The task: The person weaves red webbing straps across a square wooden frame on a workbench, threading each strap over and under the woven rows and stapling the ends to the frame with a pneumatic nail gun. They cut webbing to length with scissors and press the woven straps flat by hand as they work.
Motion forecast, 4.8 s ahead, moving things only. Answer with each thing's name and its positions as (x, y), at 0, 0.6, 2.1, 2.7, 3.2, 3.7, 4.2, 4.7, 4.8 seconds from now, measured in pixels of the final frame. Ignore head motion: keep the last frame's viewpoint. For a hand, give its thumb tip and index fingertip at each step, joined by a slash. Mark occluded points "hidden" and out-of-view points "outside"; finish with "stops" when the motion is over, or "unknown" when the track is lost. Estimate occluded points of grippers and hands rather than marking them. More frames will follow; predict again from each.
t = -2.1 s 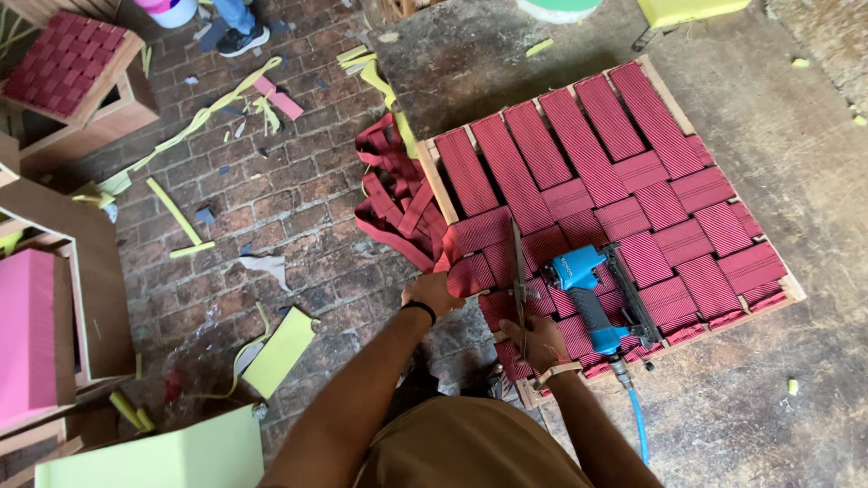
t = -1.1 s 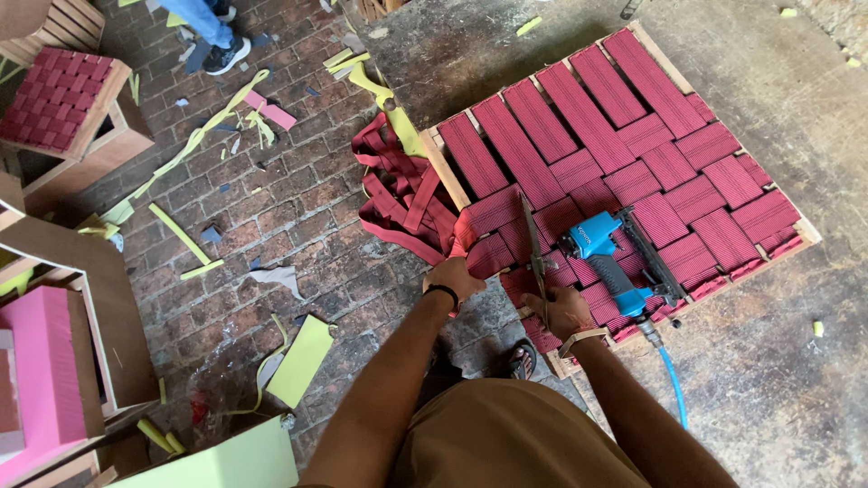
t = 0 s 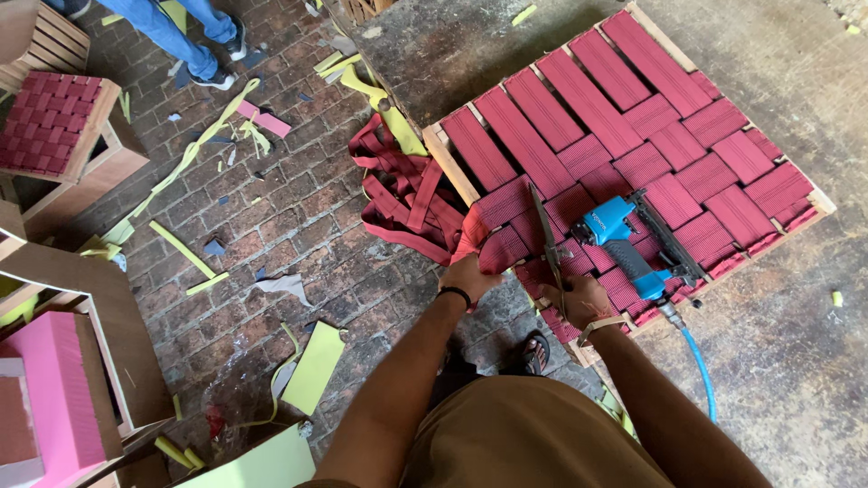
large metal scissors: (552, 252) (568, 344) (536, 306) (515, 262) (507, 252) (493, 250) (466, 151) (497, 84) (499, 81)
long red webbing strap: (410, 192) (408, 192) (403, 188) (404, 193) (404, 187) (409, 190) (392, 87) (454, 60) (460, 82)
short red webbing strap: (498, 249) (490, 262) (468, 257) (463, 255) (466, 255) (451, 225) (451, 225) hidden hidden
left hand: (503, 282)/(477, 269) (483, 263)/(473, 260) (471, 221)/(458, 212) (471, 236)/(460, 234) (471, 238)/(466, 235) (439, 201)/(432, 205) outside outside outside
right hand: (538, 287)/(550, 299) (577, 372)/(578, 377) (543, 341)/(562, 358) (524, 297)/(535, 312) (512, 290)/(525, 300) (496, 289)/(515, 302) (473, 199)/(494, 205) (481, 125)/(488, 146) (481, 111)/(482, 134)

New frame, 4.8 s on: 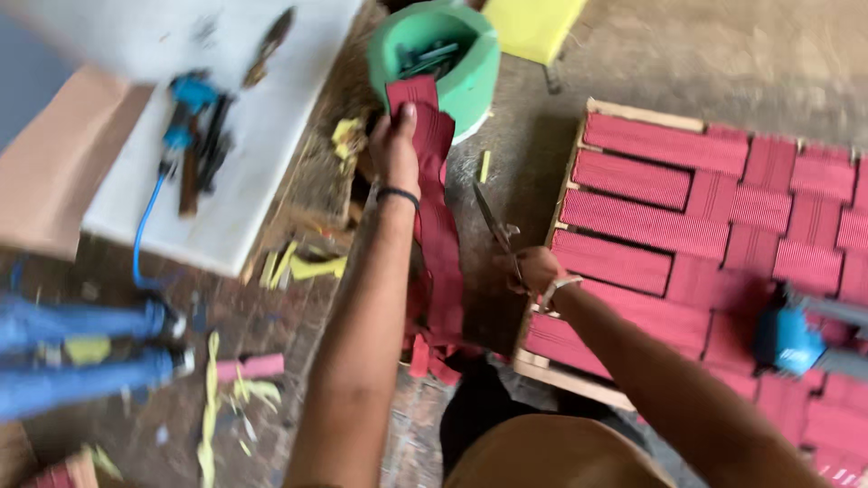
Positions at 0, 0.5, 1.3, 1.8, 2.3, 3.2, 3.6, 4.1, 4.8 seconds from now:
large metal scissors: (502, 237) (497, 232) (488, 222) stops
long red webbing strap: (437, 237) (476, 265) (426, 298) (419, 289) stops
short red webbing strap: hidden hidden (602, 450) (605, 431) (602, 425) (595, 421) (611, 360) (577, 331) (588, 310)
left hand: (407, 109)/(411, 108) (484, 137)/(491, 136) (444, 196)/(420, 162) (480, 263)/(486, 252) (605, 341)/(608, 341) (610, 394)/(611, 372) (643, 338)/(641, 331) (606, 278)/(617, 282) (626, 235)/(632, 235)
right hand: (493, 262)/(507, 277) (489, 242)/(496, 228) (673, 461)/(671, 447) (651, 469)/(649, 435) (638, 426)/(632, 410) (622, 439)/(636, 430) (596, 391)/(637, 361) (584, 347)/(630, 313) (625, 327)/(642, 300)

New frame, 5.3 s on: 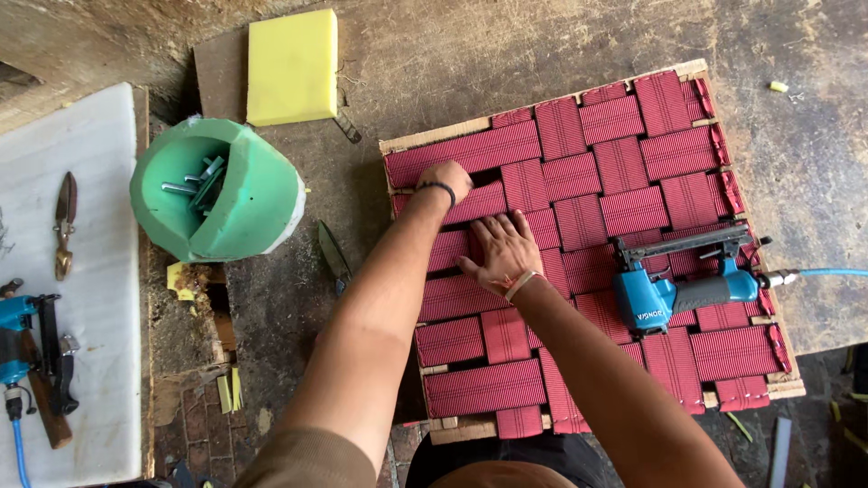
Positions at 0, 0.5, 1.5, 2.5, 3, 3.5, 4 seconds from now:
blue pneumatic nail gun: (682, 286) (682, 286) (682, 286) (694, 291) (550, 159) (529, 139) (525, 139)
short red webbing strap: (502, 329) (500, 335) (494, 285) (506, 302) (512, 299) stops
left hand: (470, 180)/(466, 180) (464, 187)/(472, 188) (473, 144)/(468, 137) (479, 125)/(474, 128) (482, 123)/(473, 128) (482, 126)/(477, 133) (468, 130)/(469, 130)
right hand: (459, 262)/(479, 218) (480, 253)/(480, 235) (493, 149)/(488, 123) (694, 322)/(692, 272) (536, 167)/(545, 172) (520, 146)/(531, 157) (509, 144)/(520, 158)

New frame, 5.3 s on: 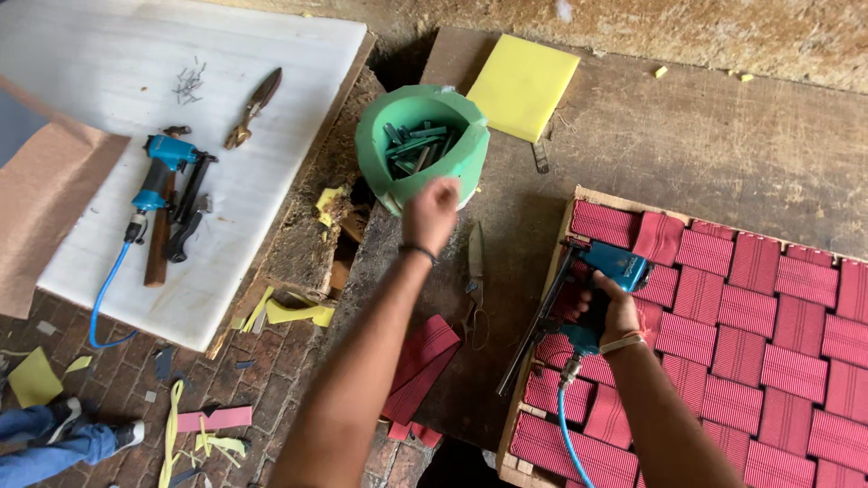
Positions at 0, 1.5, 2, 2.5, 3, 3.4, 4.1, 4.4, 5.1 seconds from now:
blue pneumatic nail gun: (590, 296) (646, 365) (762, 468) (766, 437) (775, 400) (813, 374) (793, 381) (802, 385) (759, 272)
short red webbing strap: (631, 366) (631, 366) (631, 366) (631, 366) (631, 366) (631, 366) (620, 395) (622, 397) (640, 397)
strip of staples: hidden (561, 303) (721, 409) (729, 388) hidden hidden hidden hidden hidden
left hand: (453, 186)/(459, 185) (539, 299)/(534, 287) (704, 421)/(701, 411) (709, 390)/(718, 380) (639, 361)/(656, 362) (674, 321)/(693, 355) (648, 242)/(640, 239) (654, 237)/(646, 235) (670, 233)/(660, 231)
right hand: (595, 273)/(591, 280) (674, 339)/(636, 331) (778, 447)/(723, 408) (777, 419)/(723, 390) (771, 376)/(726, 357) (787, 376)/(758, 368) (747, 379)/(754, 388) (758, 386)/(763, 395) (718, 280)/(724, 288)

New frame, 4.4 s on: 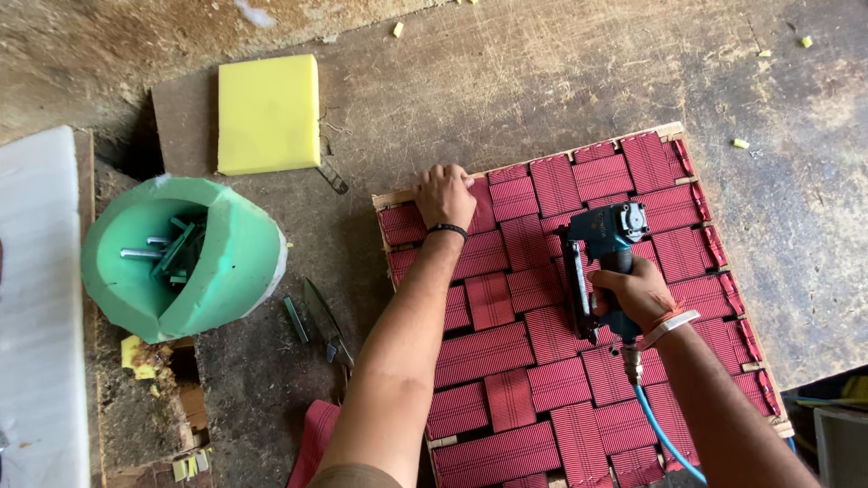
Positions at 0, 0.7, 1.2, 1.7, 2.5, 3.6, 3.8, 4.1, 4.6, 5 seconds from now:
blue pneumatic nail gun: (605, 268) (520, 194) (502, 195) (480, 201) (608, 306) stops
long red webbing strap: (317, 441) (317, 441) (317, 441) (317, 441) (317, 441) outside outside outside outside (489, 450)
left hand: (465, 179)/(459, 180) (470, 171)/(463, 174) (457, 178)/(456, 160) (442, 236)/(430, 215) (387, 317)/(388, 307) outside/(344, 478) outside outside outside (460, 394)/(469, 379)
right hand: (590, 275)/(599, 280) (512, 206)/(520, 209) (501, 209)/(512, 220) (481, 213)/(491, 221) (557, 352)/(581, 305) (480, 434)/(515, 374) (490, 429)/(527, 367) (505, 483)/(510, 424) outside/(508, 486) (505, 424)/(510, 408)

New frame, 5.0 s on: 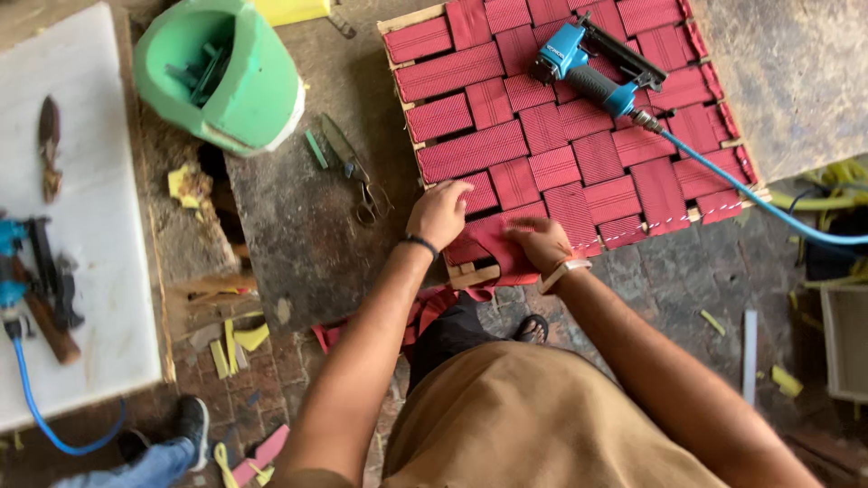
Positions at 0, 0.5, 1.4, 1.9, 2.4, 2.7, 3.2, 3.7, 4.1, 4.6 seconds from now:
long red webbing strap: (491, 251) (503, 266) (490, 278) (485, 252) (471, 233) (470, 234) (462, 236) (466, 190) (467, 193) (465, 200)
left hand: (463, 200)/(471, 186) (486, 201)/(481, 203) (485, 219)/(487, 214) (464, 182)/(461, 170) (449, 124)/(454, 120) (449, 124)/(461, 124) (445, 133)/(449, 137) (435, 64)/(435, 65) (438, 61)/(437, 53) (445, 44)/(444, 51)
right hand: (506, 230)/(511, 224) (514, 238)/(515, 236) (490, 247)/(517, 230) (501, 259)/(515, 236) (436, 197)/(455, 156) (430, 189)/(459, 154) (435, 187)/(458, 156) (423, 136)/(437, 88) (414, 121)/(440, 81) (413, 110)/(443, 77)

